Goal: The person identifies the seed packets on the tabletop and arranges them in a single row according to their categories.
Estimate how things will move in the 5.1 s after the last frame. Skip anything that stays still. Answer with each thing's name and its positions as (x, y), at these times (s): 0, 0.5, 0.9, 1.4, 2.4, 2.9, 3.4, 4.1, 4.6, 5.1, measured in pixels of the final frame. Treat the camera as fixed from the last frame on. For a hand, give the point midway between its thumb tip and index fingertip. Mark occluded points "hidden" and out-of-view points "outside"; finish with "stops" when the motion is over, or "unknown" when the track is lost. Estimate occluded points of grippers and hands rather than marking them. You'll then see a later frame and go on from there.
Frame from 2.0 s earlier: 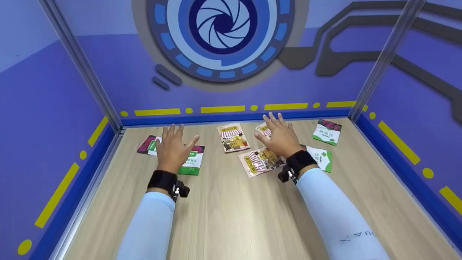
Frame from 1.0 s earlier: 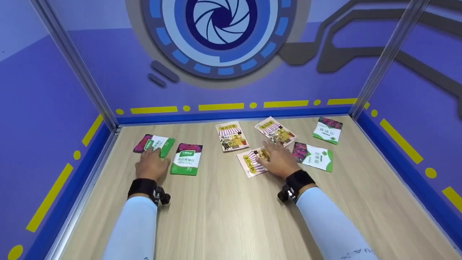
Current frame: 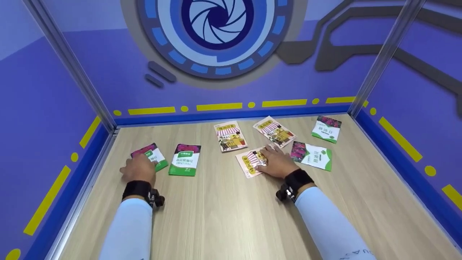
green impatiens seed packet: (149, 158) (148, 163) (144, 161) (164, 139) (225, 136) (228, 139) (231, 136) stops
left hand: (154, 165) (151, 168) (139, 168) (160, 146) (218, 145) (221, 147) stops
right hand: (261, 161) (261, 159) (262, 155) (260, 144) (247, 141) (245, 148) (248, 146) (251, 145) stops

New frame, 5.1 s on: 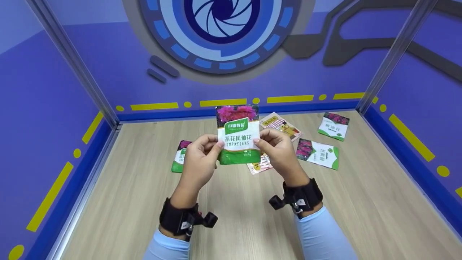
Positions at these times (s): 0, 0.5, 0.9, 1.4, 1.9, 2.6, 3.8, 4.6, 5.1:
green impatiens seed packet: (238, 134) (237, 134) (235, 135) (210, 130) (191, 132) (157, 151) (155, 155) stops
left hand: (226, 145) (225, 144) (222, 144) (199, 138) (180, 139) (148, 154) (165, 163) stops
right hand: (258, 143) (256, 144) (255, 145) (253, 152) (262, 165) stops

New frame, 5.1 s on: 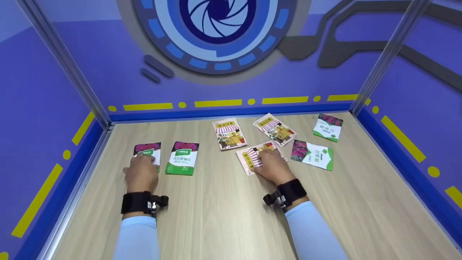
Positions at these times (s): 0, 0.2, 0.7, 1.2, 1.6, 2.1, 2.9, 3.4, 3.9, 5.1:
left hand: (159, 164) (158, 164) (156, 164) (172, 159) (188, 167) (184, 164) (180, 164) (180, 164) (188, 160) (231, 155)

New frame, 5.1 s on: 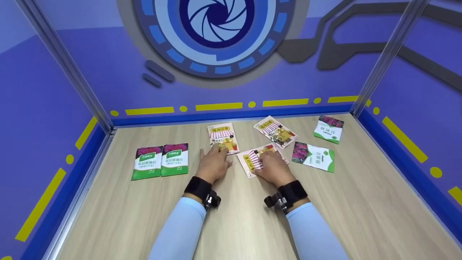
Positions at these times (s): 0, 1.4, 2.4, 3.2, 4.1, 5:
pink striped seed packet: (223, 139) (206, 153) (202, 153) stops
pink striped seed packet: (260, 160) (260, 160) (260, 160) (255, 160) (256, 155) (241, 152)
left hand: (232, 158) (213, 170) (210, 170) (210, 171) stops
right hand: (259, 169) (260, 168) (260, 168) (257, 165) (269, 161) (251, 166)

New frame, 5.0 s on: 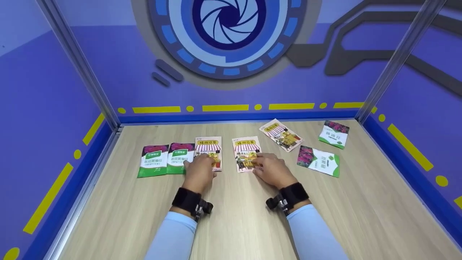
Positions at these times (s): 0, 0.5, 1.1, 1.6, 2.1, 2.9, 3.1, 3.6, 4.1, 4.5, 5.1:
pink striped seed packet: (247, 154) (241, 152) (237, 153) stops
pink striped seed packet: (281, 135) (281, 135) (281, 135) (281, 135) (281, 135) (281, 135) (281, 135) (280, 137) (274, 142) (269, 147) (267, 150)
right hand: (256, 168) (248, 166) (244, 166) (242, 166) (242, 167) (269, 157) (280, 154) (285, 158) (284, 160) (274, 162) (268, 164)

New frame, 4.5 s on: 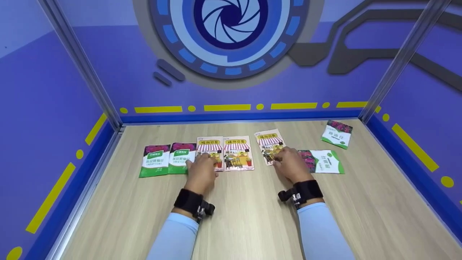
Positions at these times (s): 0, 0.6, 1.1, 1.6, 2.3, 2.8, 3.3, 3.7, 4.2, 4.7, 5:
white and green flower seed packet: (320, 161) (320, 161) (320, 161) (320, 161) (320, 161) (318, 160) (315, 158) (307, 158) (299, 154) (293, 153) (292, 153)
right hand: (277, 163) (270, 164) (266, 164) (265, 165) (278, 159) (317, 161) (318, 163) (315, 166) (303, 164) (295, 161) (294, 160)

